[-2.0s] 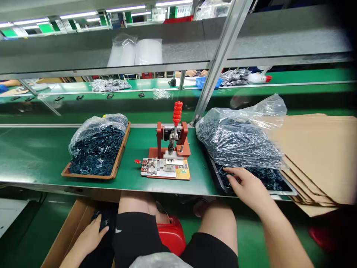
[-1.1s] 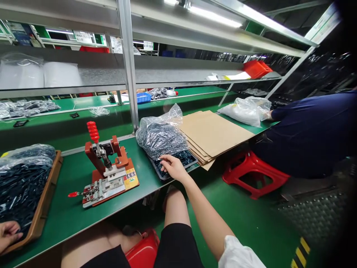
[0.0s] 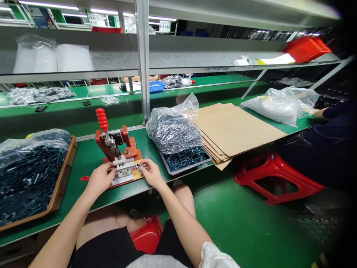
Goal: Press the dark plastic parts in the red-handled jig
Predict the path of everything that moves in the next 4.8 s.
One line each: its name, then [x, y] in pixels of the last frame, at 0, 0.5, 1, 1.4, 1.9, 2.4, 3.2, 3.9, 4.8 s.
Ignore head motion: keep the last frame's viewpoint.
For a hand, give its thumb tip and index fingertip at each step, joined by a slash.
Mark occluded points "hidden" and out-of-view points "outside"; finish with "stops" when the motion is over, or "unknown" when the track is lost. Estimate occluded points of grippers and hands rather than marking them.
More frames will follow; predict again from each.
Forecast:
large red ribbed press lever: [102, 120] [102, 120] [102, 120] [102, 120] [102, 120] [102, 120] [102, 120] [107, 116] [118, 115]
small red toggle clamp handle: [85, 179] [85, 179] [85, 179] [85, 179] [85, 179] [95, 174] hidden hidden [89, 176]
small dark plastic clip: [139, 165] [138, 167] [132, 169] hidden hidden hidden hidden hidden hidden
left hand: [116, 168]/[118, 167] [120, 170]/[122, 171] [125, 176]/[123, 171] [124, 176]/[124, 172] [124, 176]/[124, 174] [109, 174]/[107, 166] [106, 135]/[89, 114] [103, 111]/[108, 99] [93, 171]/[91, 167]
right hand: [141, 167]/[140, 165] [141, 167]/[139, 167] [133, 170]/[131, 170] [128, 171]/[123, 170] [128, 171]/[123, 170] [129, 170]/[123, 168] [130, 169]/[126, 165] [131, 168]/[126, 167] [129, 167]/[123, 162]

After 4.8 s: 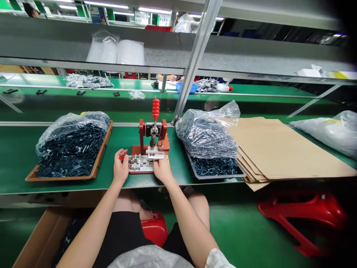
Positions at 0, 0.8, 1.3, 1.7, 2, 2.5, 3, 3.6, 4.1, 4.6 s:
small dark plastic clip: hidden hidden hidden hidden hidden hidden [202, 162] [169, 167] [165, 161] [162, 160]
left hand: [126, 154]/[123, 150] [122, 199]/[126, 202] [81, 249]/[78, 250] [81, 176]/[85, 171] [89, 168]/[91, 168] [85, 161]/[84, 164] unknown
right hand: [156, 159]/[151, 153] [152, 177]/[153, 163] [151, 99]/[146, 101] [162, 136]/[169, 123] [189, 163]/[187, 161] [200, 165]/[196, 165] [201, 164]/[199, 166] [168, 171]/[166, 163] [168, 164]/[166, 162] [164, 162]/[163, 161]

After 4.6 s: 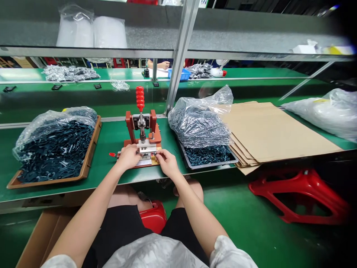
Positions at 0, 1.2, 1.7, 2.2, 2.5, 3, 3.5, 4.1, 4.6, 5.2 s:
large red ribbed press lever: [140, 98] [140, 98] [140, 98] [140, 98] [140, 98] [139, 128] [141, 100] stops
small dark plastic clip: [155, 153] hidden hidden hidden hidden hidden hidden hidden [109, 209] hidden
left hand: [140, 153]/[141, 153] [142, 159]/[141, 158] [142, 159]/[142, 157] [133, 146]/[131, 137] [129, 138]/[127, 129] [159, 135]/[161, 129] [145, 112]/[137, 91] [114, 154]/[114, 149] [103, 204]/[111, 205] [76, 160]/[68, 164]
right hand: [157, 155]/[155, 155] [147, 155]/[143, 154] [148, 154]/[142, 150] [148, 153]/[144, 150] [149, 153]/[145, 150] [150, 154]/[145, 151] [150, 155]/[145, 153] [150, 154]/[147, 152] [136, 196]/[127, 191] [192, 157]/[188, 155]

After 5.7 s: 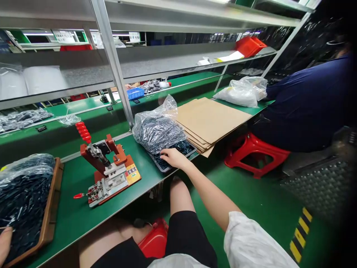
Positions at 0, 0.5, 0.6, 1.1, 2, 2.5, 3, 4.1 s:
large red ribbed press lever: [83, 132] [83, 132] [83, 132] [83, 132] [83, 132] [83, 132] [83, 132] [98, 159]
dark plastic strip: hidden [50, 215] [71, 203] [101, 183] hidden hidden hidden hidden
small dark plastic clip: hidden [160, 153] [154, 156] [132, 173] [129, 178] hidden hidden hidden
right hand: [161, 157]/[159, 155] [162, 153]/[157, 153] [157, 157]/[151, 156] [133, 174]/[130, 172] [130, 179]/[130, 178] [121, 178]/[117, 179] [122, 178]/[116, 178] unknown

